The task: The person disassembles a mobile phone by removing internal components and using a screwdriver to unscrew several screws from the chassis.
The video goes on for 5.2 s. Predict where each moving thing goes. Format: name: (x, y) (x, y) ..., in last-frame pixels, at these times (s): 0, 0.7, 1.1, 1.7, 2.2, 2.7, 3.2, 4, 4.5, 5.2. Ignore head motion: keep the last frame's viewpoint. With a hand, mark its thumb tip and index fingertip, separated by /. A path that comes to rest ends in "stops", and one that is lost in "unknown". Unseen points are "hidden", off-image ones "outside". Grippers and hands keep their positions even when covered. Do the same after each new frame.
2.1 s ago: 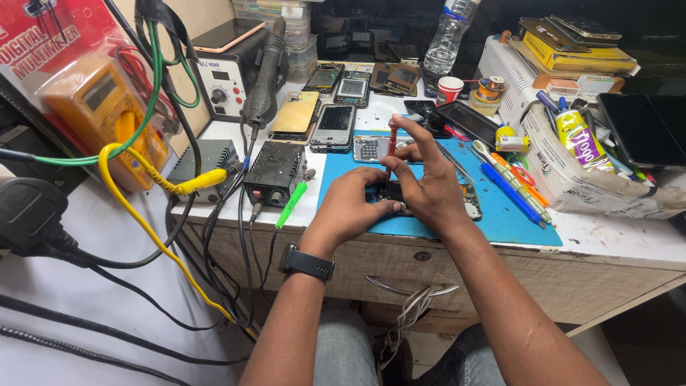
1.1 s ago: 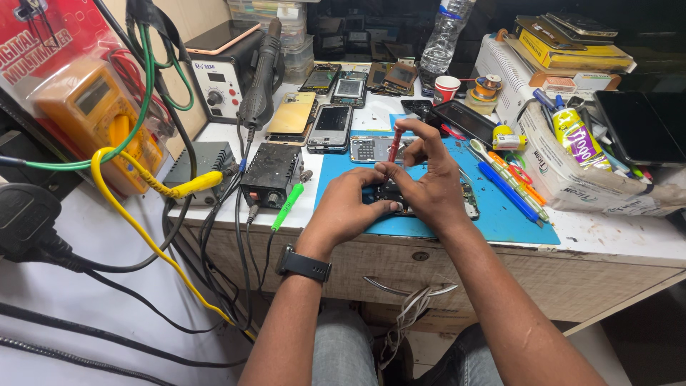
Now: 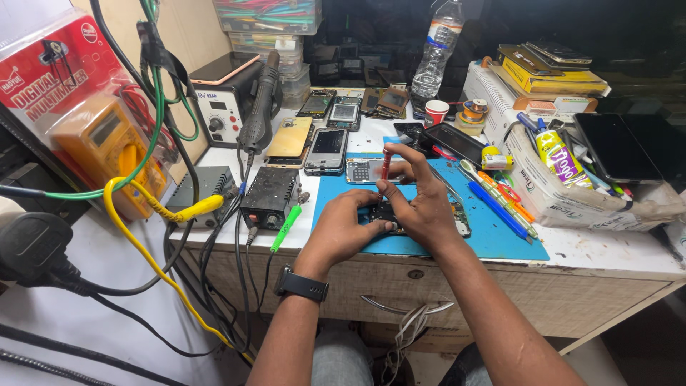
red precision screwdriver: (386, 168) (400, 158) (390, 167) (402, 216) (400, 225) (412, 196) (426, 181) (418, 188) (410, 184) (408, 188)
right hand: (378, 186)/(392, 147) (398, 172)/(402, 164) (390, 177)/(391, 167) (414, 224)/(407, 217) (418, 229)/(403, 221) (418, 205)/(406, 196) (415, 193)/(443, 158) (408, 197)/(433, 164) (409, 195)/(420, 164) (402, 200)/(418, 164)

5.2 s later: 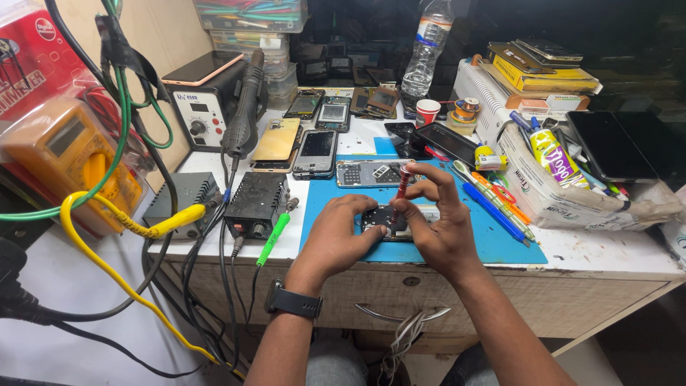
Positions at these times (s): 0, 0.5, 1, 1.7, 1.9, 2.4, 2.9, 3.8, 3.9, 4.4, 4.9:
red precision screwdriver: (401, 193) (403, 189) (403, 149) (374, 174) (380, 153) (387, 203) (388, 205) (366, 227) (367, 229) (410, 176) (394, 189)
left hand: (382, 231)/(374, 206) (382, 232)/(374, 207) (382, 230)/(372, 203) (348, 204)/(358, 187) (346, 206)/(358, 189) (362, 227)/(368, 192) (362, 228)/(366, 191) (358, 220)/(365, 201) (357, 220)/(364, 203) (363, 224)/(366, 208) (364, 232)/(371, 210)
right hand: (395, 205)/(411, 168) (400, 201)/(413, 167) (398, 159)/(399, 149) (379, 178)/(376, 169) (382, 164)/(384, 154) (393, 213)/(388, 206) (397, 217)/(391, 208) (378, 233)/(368, 223) (378, 233)/(369, 225) (397, 182)/(400, 168) (383, 196)/(410, 169)

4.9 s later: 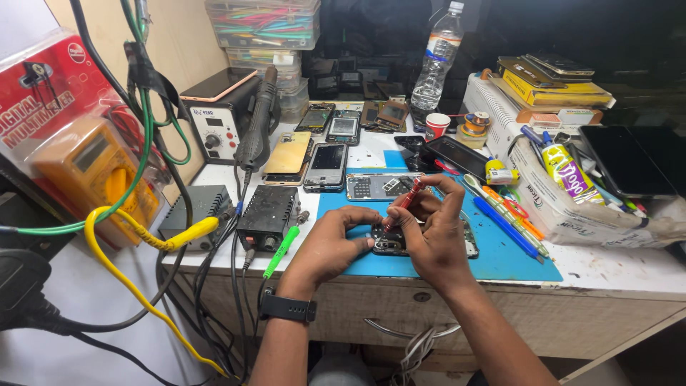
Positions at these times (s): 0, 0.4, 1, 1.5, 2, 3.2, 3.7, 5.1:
red precision screwdriver: (405, 203) (401, 204) (403, 204) (403, 205) (403, 206) (380, 205) stops
left hand: (374, 246)/(382, 223) (374, 245)/(382, 224) (374, 244)/(383, 224) (377, 247)/(384, 224) (373, 243)/(383, 224) (376, 239)/(381, 221) (376, 239)/(381, 220) (375, 241)/(357, 166)
right hand: (393, 210)/(421, 183) (391, 212)/(416, 187) (392, 213)/(419, 186) (392, 214)/(419, 187) (392, 215)/(421, 187) (377, 229)/(387, 184) stops

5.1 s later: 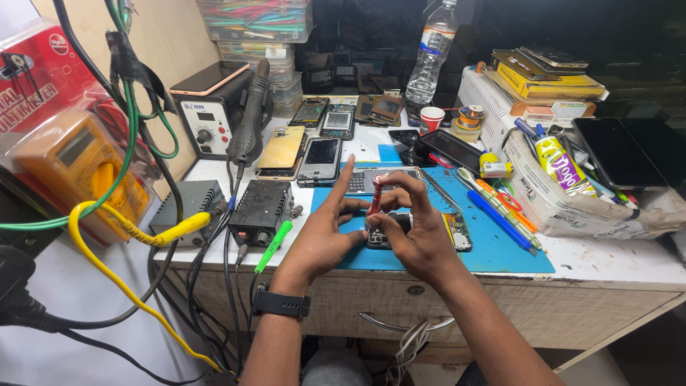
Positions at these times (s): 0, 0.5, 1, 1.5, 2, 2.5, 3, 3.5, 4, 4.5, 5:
red precision screwdriver: (376, 199) (376, 201) (377, 202) (417, 174) (385, 172) (376, 174) (389, 166) (371, 173) (397, 180) (400, 183) (381, 188)
left hand: (369, 236)/(350, 160) (368, 236)/(330, 152) (369, 233)/(366, 200) (372, 231)/(367, 203) (392, 255)/(367, 206) (394, 248)/(366, 207) (393, 250)/(368, 202) (390, 248)/(368, 200) (384, 241)/(369, 194) stops
right hand: (370, 220)/(384, 178) (369, 222)/(384, 182) (371, 223)/(386, 182) (406, 188)/(437, 146) (382, 182)/(378, 172) (378, 182)/(380, 173) (387, 175)/(381, 167) (370, 182)/(371, 174) (403, 186)/(401, 178) (406, 194)/(401, 184) (392, 195)/(381, 188)

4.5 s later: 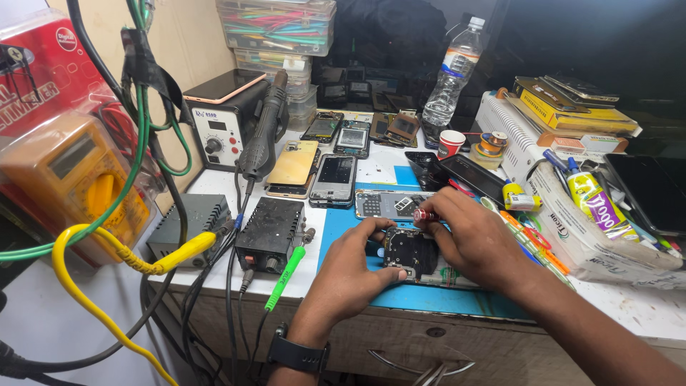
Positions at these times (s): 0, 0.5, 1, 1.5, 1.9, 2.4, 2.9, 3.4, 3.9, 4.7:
red precision screwdriver: (424, 216) (402, 219) (402, 220) (406, 214) (439, 162) (444, 198) (436, 203) (436, 203) (436, 203) (431, 205)
right hand: (430, 228)/(425, 217) (414, 227)/(403, 219) (412, 228)/(400, 216) (409, 226)/(398, 223) (442, 169)/(429, 164) (432, 201)/(472, 184) (423, 205)/(460, 186) (424, 204)/(462, 187) (424, 205)/(461, 187) (417, 209)/(452, 187)

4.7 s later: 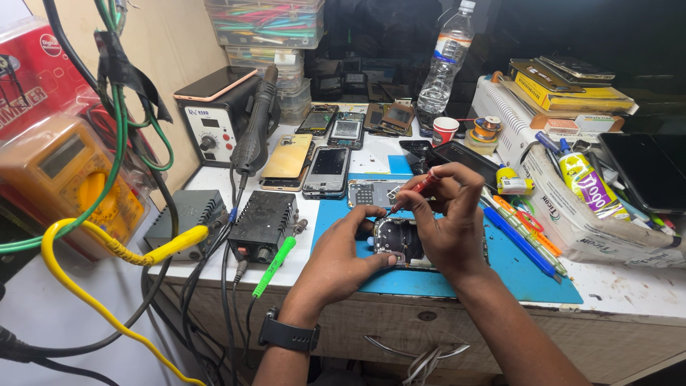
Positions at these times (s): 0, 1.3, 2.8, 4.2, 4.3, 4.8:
red precision screwdriver: (416, 190) (394, 196) (429, 141) (463, 164) (481, 172) (504, 250)
left hand: (395, 263)/(380, 214) (394, 262)/(379, 215) (392, 263)/(379, 217) (400, 274)/(376, 215) stops
right hand: (403, 194)/(435, 171) (383, 209)/(402, 178) (432, 166)/(426, 158) (448, 184)/(451, 183) (469, 191)/(471, 188) (502, 255)/(492, 229)

